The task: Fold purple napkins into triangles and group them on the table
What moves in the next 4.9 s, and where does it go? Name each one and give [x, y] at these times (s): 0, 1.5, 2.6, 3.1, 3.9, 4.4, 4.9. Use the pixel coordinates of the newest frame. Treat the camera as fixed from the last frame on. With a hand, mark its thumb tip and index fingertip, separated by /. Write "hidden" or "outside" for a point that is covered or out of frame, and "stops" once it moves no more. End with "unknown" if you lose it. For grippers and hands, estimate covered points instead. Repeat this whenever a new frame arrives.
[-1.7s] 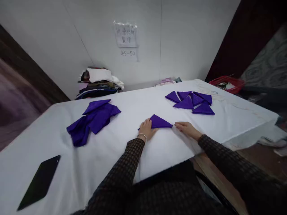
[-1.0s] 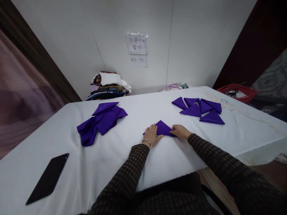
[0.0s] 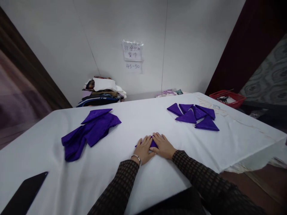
left hand: [155, 152]/[153, 138] [151, 152]/[148, 141] [156, 152]/[151, 140] [148, 153]/[144, 142] [156, 149]/[153, 139] [156, 150]/[153, 139] [151, 150]/[148, 140]

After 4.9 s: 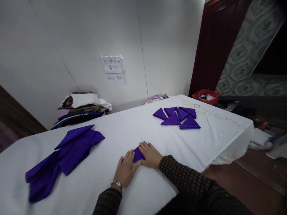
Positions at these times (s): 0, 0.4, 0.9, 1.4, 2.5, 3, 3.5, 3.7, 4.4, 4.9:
purple napkin folded into a triangle: [138, 155] [137, 156] [139, 155] [139, 155] [135, 155] [132, 154] [140, 131] [148, 126] [151, 125] [151, 126]
left hand: [139, 163]/[135, 152] [126, 166]/[123, 157] [142, 161]/[139, 150] [138, 150]/[140, 143] [132, 149]/[130, 146] [134, 145]/[133, 145] [138, 126]/[136, 126] [145, 122]/[143, 122] [148, 122]/[146, 122] [147, 124]/[145, 125]

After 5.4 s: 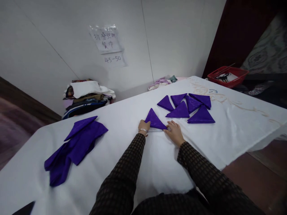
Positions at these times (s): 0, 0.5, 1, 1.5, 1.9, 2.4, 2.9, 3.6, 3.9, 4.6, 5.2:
purple napkin folded into a triangle: [154, 121] [154, 120] [153, 120] [153, 118] [154, 119] [158, 117] [158, 116] [158, 117] [158, 116] [158, 115] [158, 117]
left hand: [150, 121]/[146, 121] [157, 125]/[156, 120] [163, 131]/[164, 123] [163, 130]/[164, 122] [157, 128]/[158, 119] [152, 121]/[157, 117] [153, 122]/[157, 117] [154, 110]/[153, 111] [155, 109]/[154, 110] [156, 119]/[156, 114] [129, 158]/[129, 151]
right hand: [164, 130]/[165, 128] [165, 128]/[165, 130] [166, 128]/[166, 131] [166, 129]/[162, 126] [165, 129]/[162, 126] [170, 126]/[166, 124] [169, 125]/[166, 124] [166, 127]/[163, 123] [167, 127]/[163, 123] [165, 127]/[161, 124] [165, 129]/[161, 125]

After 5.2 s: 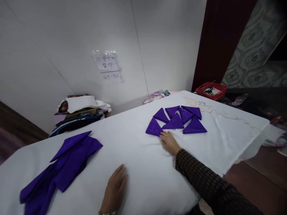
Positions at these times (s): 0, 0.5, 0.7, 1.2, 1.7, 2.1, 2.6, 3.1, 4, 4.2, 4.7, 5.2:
purple patterned square napkin: [75, 161] [75, 161] [75, 161] [76, 161] [78, 163] [91, 165] [97, 167] [121, 159] [123, 173] [126, 171] [121, 175] [119, 173]
left hand: [126, 176]/[126, 168] [103, 185]/[104, 177] [85, 184]/[85, 177] [67, 178]/[60, 175] [63, 175]/[64, 172] [101, 168]/[100, 159] [112, 177]/[110, 163] [103, 172]/[107, 163] [87, 168]/[92, 165] [96, 169]/[98, 164] [102, 172]/[106, 167] [119, 204]/[121, 186]
right hand: [163, 141]/[159, 137] [156, 154]/[151, 149] [144, 172]/[138, 166] [148, 164]/[144, 160] [147, 163]/[143, 160] [148, 163]/[144, 158] [114, 171]/[113, 170] [126, 164]/[127, 165] [133, 148]/[135, 141] [140, 160]/[141, 153] [142, 172]/[137, 168] [140, 173]/[136, 171]

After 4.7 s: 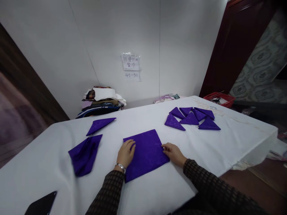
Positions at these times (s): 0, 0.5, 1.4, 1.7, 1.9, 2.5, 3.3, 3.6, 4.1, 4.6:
purple patterned square napkin: [144, 153] [145, 151] [147, 149] [147, 150] [148, 154] [149, 155] [151, 154] [148, 154] [148, 154] [153, 152]
left hand: [134, 145]/[136, 143] [149, 171]/[149, 159] [144, 157]/[147, 155] [143, 157]/[145, 154] [146, 159]/[147, 153] [144, 163]/[147, 156] [140, 157]/[141, 155] [159, 166]/[160, 166] [161, 159]/[161, 163] [137, 163]/[137, 169]
right hand: [165, 151]/[160, 148] [164, 151]/[160, 149] [167, 155]/[162, 147] [165, 157]/[162, 153] [165, 156]/[164, 156] [166, 154]/[163, 155] [169, 145]/[168, 149] [167, 148]/[168, 151] [163, 157]/[163, 165] [182, 136]/[178, 139]

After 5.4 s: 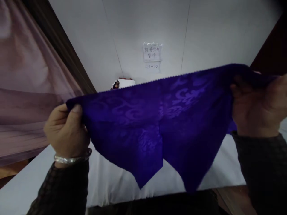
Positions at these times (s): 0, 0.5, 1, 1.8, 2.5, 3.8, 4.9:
purple patterned square napkin: [161, 122] [150, 140] [144, 139] [151, 139] [162, 135] [163, 146] [151, 81]
left hand: [80, 105]/[80, 102] [114, 108]/[115, 112] [131, 125]/[129, 120] [121, 156]/[117, 149] [141, 145]/[141, 139] [114, 154]/[115, 152] [84, 61]/[79, 58]
right hand: [285, 75]/[272, 77] [170, 84]/[172, 88] [156, 135]/[153, 130] [168, 172]/[160, 161] [142, 157]/[138, 147] [177, 157]/[173, 161] [187, 52]/[190, 47]

